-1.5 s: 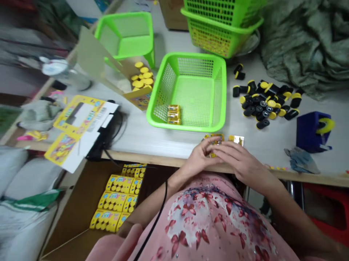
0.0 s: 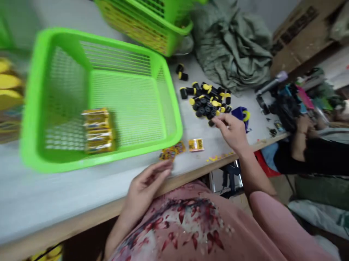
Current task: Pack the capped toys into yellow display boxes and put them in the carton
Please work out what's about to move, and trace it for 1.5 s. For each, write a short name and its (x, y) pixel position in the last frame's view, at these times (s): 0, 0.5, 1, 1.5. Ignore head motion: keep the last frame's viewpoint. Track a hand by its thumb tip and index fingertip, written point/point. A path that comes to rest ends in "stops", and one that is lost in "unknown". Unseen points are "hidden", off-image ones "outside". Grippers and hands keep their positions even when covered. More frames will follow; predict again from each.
left hand: (171, 170)/(171, 163) (173, 167)/(166, 163) (183, 168)/(177, 163) (159, 165)/(157, 160)
right hand: (214, 121)/(213, 127) (235, 141)/(235, 137) (199, 147)/(194, 142) (176, 154)/(167, 150)

